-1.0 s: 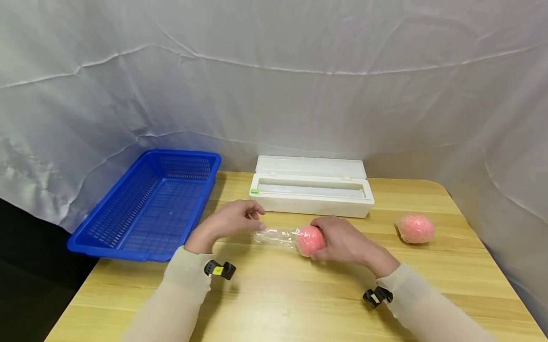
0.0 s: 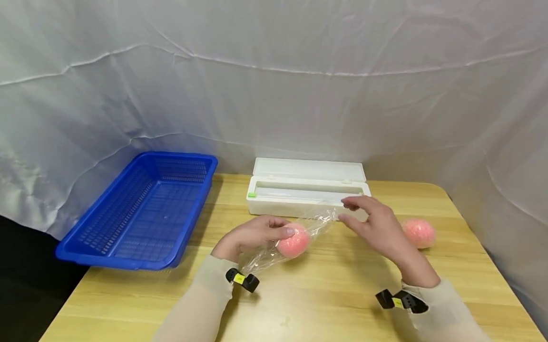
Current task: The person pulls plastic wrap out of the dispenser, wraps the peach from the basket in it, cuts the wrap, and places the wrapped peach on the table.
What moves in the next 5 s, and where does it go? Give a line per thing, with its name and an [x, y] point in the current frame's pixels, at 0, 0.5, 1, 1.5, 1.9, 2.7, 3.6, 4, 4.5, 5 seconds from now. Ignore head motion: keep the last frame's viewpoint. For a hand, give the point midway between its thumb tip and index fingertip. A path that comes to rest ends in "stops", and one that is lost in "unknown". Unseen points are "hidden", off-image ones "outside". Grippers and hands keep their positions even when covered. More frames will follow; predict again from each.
pink and cream peach: [293, 241] [288, 241] [283, 235] [290, 242] [290, 245] [294, 243] [301, 237] [309, 241] stops
clear plastic wrap sheet: [296, 239] [291, 239] [289, 232] [295, 239] [295, 241] [298, 240] [306, 231] [313, 236] stops
left hand: [297, 233] [293, 231] [287, 228] [295, 237] [297, 237] [302, 236] [309, 229] [320, 241] [312, 237] [311, 241]
right hand: [340, 209] [334, 215] [341, 208] [338, 206] [331, 207] [334, 205] [319, 211] [318, 214] [321, 214] [324, 214]

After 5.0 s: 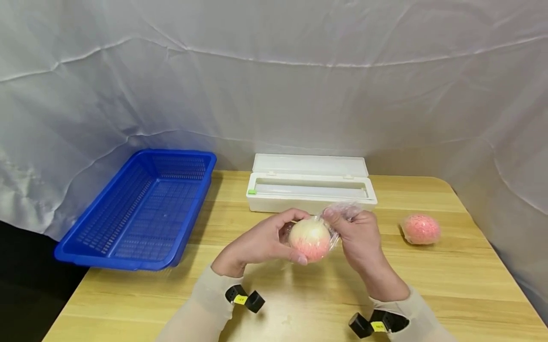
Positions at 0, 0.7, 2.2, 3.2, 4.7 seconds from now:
pink and cream peach: [309, 240] [313, 242] [312, 225] [308, 234] [296, 227]
clear plastic wrap sheet: [316, 234] [317, 236] [317, 211] [310, 222] [297, 219]
left hand: [312, 241] [311, 237] [310, 211] [309, 207] [296, 203]
right hand: [325, 213] [319, 215] [316, 211] [313, 215] [299, 233]

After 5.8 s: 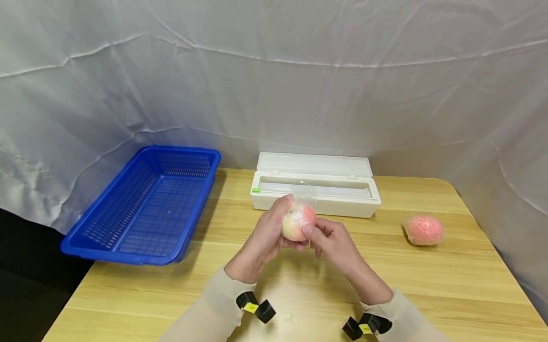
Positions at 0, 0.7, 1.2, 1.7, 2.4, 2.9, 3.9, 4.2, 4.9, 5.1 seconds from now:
pink and cream peach: [299, 222] [303, 224] [310, 225] [312, 235] [312, 234] [309, 228] [313, 217] [313, 224] [315, 217] [318, 213]
clear plastic wrap sheet: [300, 215] [301, 214] [306, 212] [310, 220] [310, 221] [307, 216] [312, 205] [313, 212] [316, 206] [319, 203]
left hand: [298, 199] [294, 194] [300, 195] [304, 200] [300, 199] [298, 199] [317, 210] [316, 211] [301, 199] [302, 200]
right hand: [303, 231] [304, 229] [312, 219] [315, 220] [315, 220] [311, 220] [317, 210] [318, 214] [325, 204] [332, 201]

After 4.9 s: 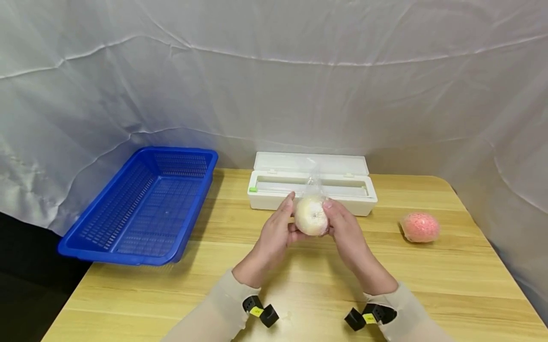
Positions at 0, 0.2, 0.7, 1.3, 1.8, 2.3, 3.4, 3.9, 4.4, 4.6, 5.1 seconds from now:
pink and cream peach: [312, 216] [315, 212] [301, 213] [300, 224] [303, 232] [304, 231] [306, 230] [312, 232] stops
clear plastic wrap sheet: [313, 204] [315, 201] [306, 201] [314, 210] [319, 215] [320, 215] [321, 220] [326, 223] [325, 224] stops
left hand: [298, 197] [299, 198] [307, 204] [309, 221] [311, 233] [311, 229] [315, 228] [318, 227] [324, 227] [323, 230] [322, 235]
right hand: [321, 203] [328, 199] [319, 205] [340, 197] [341, 193] [354, 194] [344, 194] [346, 197] [323, 208] [326, 207] [333, 202]

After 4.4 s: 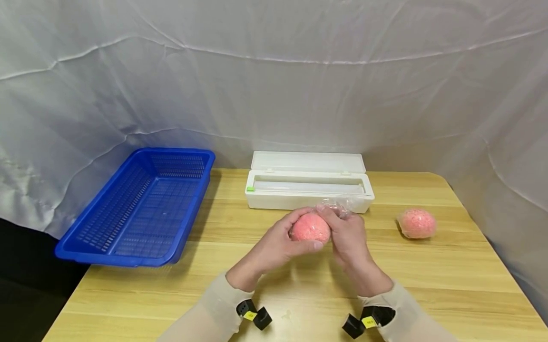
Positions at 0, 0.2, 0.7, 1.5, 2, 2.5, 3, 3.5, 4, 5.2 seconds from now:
clear plastic wrap sheet: [322, 222] [322, 223] [322, 225] [321, 218] [317, 223] [313, 229] [309, 229] [311, 219] [307, 226] [303, 228]
left hand: [321, 226] [321, 228] [319, 233] [310, 226] [313, 229] [312, 233] [305, 225] [309, 218] [311, 218] [308, 209]
right hand: [320, 206] [323, 205] [330, 200] [341, 196] [332, 200] [316, 208] [309, 210] [314, 209] [311, 212] [310, 211]

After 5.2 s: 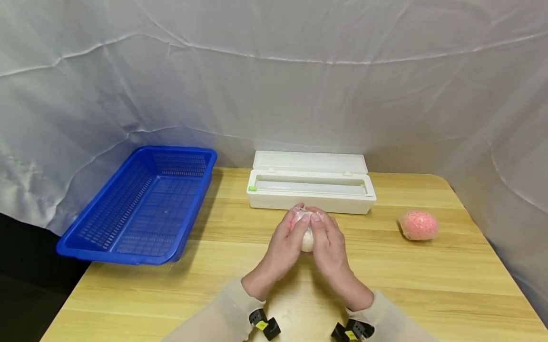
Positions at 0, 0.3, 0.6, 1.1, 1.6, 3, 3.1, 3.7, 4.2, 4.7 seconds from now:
pink and cream peach: [305, 231] [304, 231] [307, 234] [290, 219] [295, 224] [294, 220] [294, 220] [304, 231] stops
clear plastic wrap sheet: [305, 228] [304, 229] [307, 232] [290, 217] [295, 222] [294, 219] [294, 219] [304, 230] stops
left hand: [309, 209] [314, 212] [316, 216] [292, 200] [301, 206] [295, 199] [295, 199] [308, 208] [309, 210] [308, 213]
right hand: [311, 212] [310, 211] [314, 213] [299, 216] [299, 216] [298, 216] [298, 215] [305, 217] stops

